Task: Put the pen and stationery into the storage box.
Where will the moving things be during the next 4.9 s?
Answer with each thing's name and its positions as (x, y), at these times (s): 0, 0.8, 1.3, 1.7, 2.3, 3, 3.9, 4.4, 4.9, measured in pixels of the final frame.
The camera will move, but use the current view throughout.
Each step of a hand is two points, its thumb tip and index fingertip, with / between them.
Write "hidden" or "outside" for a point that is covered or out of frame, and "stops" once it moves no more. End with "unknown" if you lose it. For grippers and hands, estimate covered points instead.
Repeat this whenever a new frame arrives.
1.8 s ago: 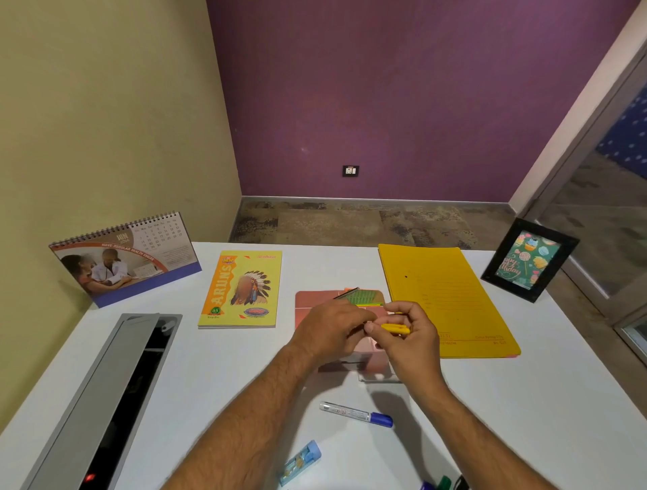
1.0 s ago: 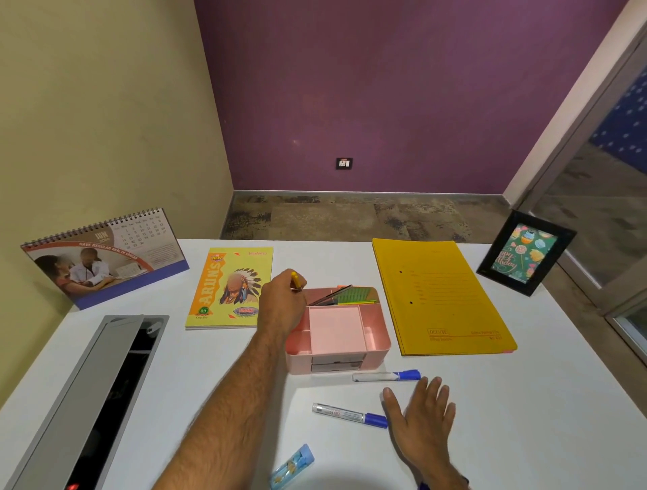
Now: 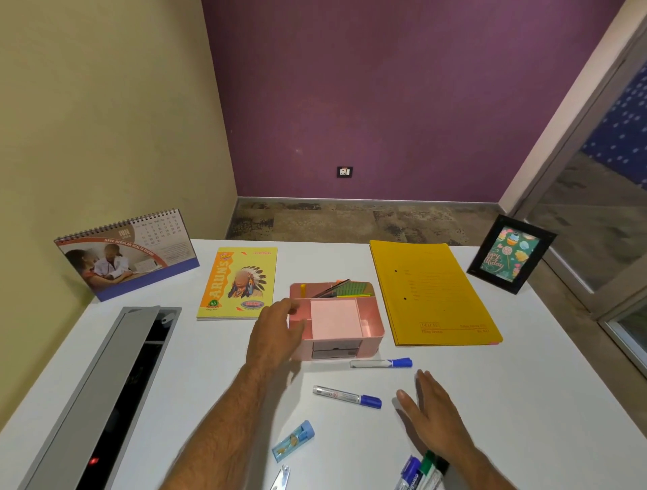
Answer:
blue-capped marker: (405, 478) (379, 482) (358, 436) (363, 432) (379, 403) (379, 331) stops
green-capped marker: (421, 473) (402, 473) (385, 442) (373, 442) (379, 438) (379, 438) (382, 376) (395, 316) (378, 329)
black-capped marker: (433, 477) (421, 484) (399, 459) (390, 459) (395, 466) stops
light blue sharpener-eraser: (293, 441) (294, 442) (301, 421) (297, 422) (291, 424) stops
silver and yellow stapler: (280, 480) outside (296, 466) hidden hidden (295, 454) stops
left hand: (301, 318)/(298, 306) outside/(276, 459) (315, 460)/(287, 431) (341, 439)/(337, 425) (345, 417)/(351, 407) (359, 438)/(354, 428) (353, 387)/(356, 387) (331, 408)/(339, 393) (341, 403)/(345, 392)
right hand: (397, 392)/(418, 369) outside/(377, 460) (344, 452)/(364, 417) (362, 425)/(379, 391) (390, 394)/(403, 374) (382, 331)/(380, 320) (391, 363)/(393, 351) (401, 313)/(411, 302) (378, 333)/(378, 316)

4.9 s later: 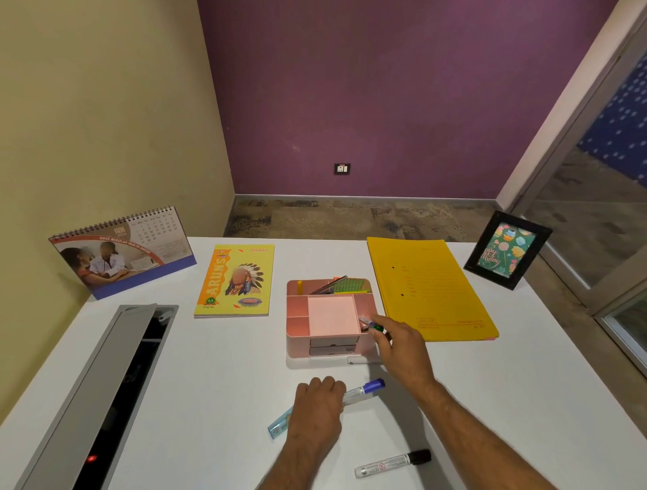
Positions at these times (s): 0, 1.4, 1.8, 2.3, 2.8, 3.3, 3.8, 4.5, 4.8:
blue-capped marker: (355, 394) (388, 317) (377, 320) (366, 322) stops
black-capped marker: (393, 464) (398, 472) (386, 435) (377, 362) (408, 304) (382, 311) (377, 317) stops
blue-capped marker: (372, 360) (372, 360) (372, 360) (372, 360) (372, 360) (372, 360) (373, 363) (386, 341) (394, 332)
left hand: (338, 399)/(342, 388) (370, 478)/(363, 457) (363, 439)/(354, 436) (357, 381)/(360, 387) (366, 380)/(364, 357) (349, 400)/(353, 374) (346, 387)/(353, 364) (363, 365)/(369, 360) (375, 362)/(375, 352)
right hand: (375, 329)/(374, 312) (400, 318)/(405, 310) (387, 327)/(382, 316) (392, 330)/(394, 321) (418, 297)/(431, 283) (374, 317)/(380, 310) (377, 319)/(373, 314) (398, 334)/(401, 328) (396, 318)/(409, 300)

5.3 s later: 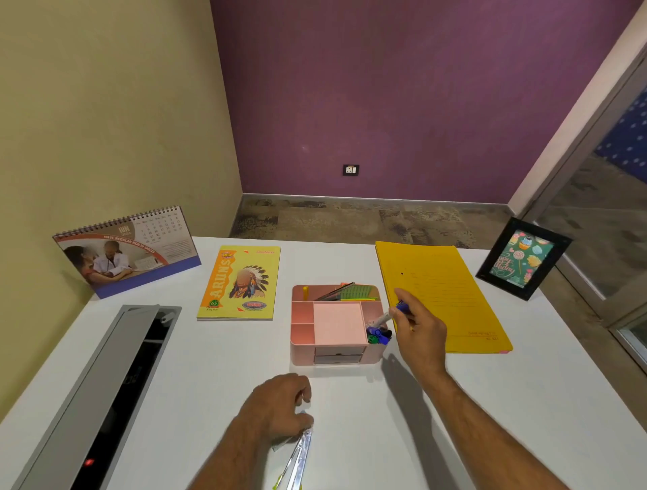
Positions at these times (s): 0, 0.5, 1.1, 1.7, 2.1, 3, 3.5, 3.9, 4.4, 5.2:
blue-capped marker: (390, 314) (377, 325) stops
light blue sharpener-eraser: (296, 419) (302, 409) (301, 333) (300, 332) (302, 338) stops
silver and yellow stapler: (296, 462) (296, 462) (296, 462) (297, 469) (309, 451) (316, 351) (295, 302) (301, 310) stops
left hand: (311, 420)/(305, 401) (314, 412)/(310, 404) (306, 334)/(305, 324) (305, 336)/(301, 321) (307, 333)/(304, 327) (326, 359)/(320, 331) (308, 315)/(297, 289) (315, 320)/(303, 294) (314, 317)/(296, 297) (297, 329)/(294, 323)
right hand: (394, 311)/(397, 292) (378, 321)/(374, 317) (346, 381)/(345, 368) (328, 480)/(307, 457) (328, 457)/(323, 439) (325, 379)/(324, 360) (342, 432)/(356, 396) (341, 434)/(357, 396) (339, 435)/(355, 390) (401, 332)/(386, 324)

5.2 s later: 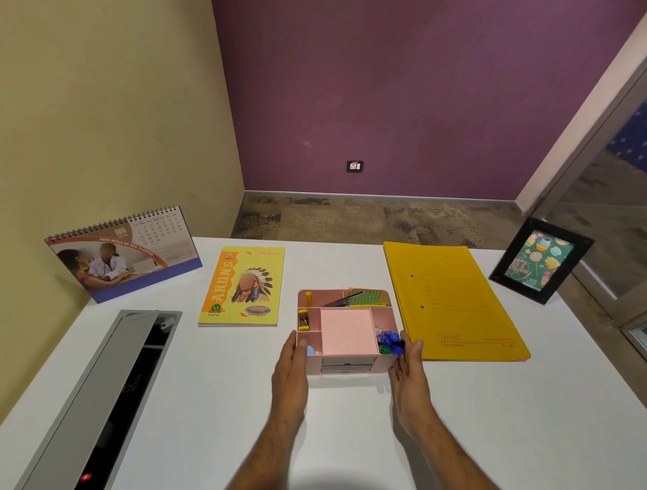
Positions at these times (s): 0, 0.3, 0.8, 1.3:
pink desk organizer box: (348, 331) (348, 332) (341, 294) (341, 272)
left hand: (304, 338)/(300, 331) (301, 345)/(297, 329) (292, 303)/(295, 286) (298, 278)/(301, 266)
right hand: (416, 343)/(398, 332) (415, 337)/(392, 331) (400, 299)/(381, 296) (391, 277)/(376, 274)

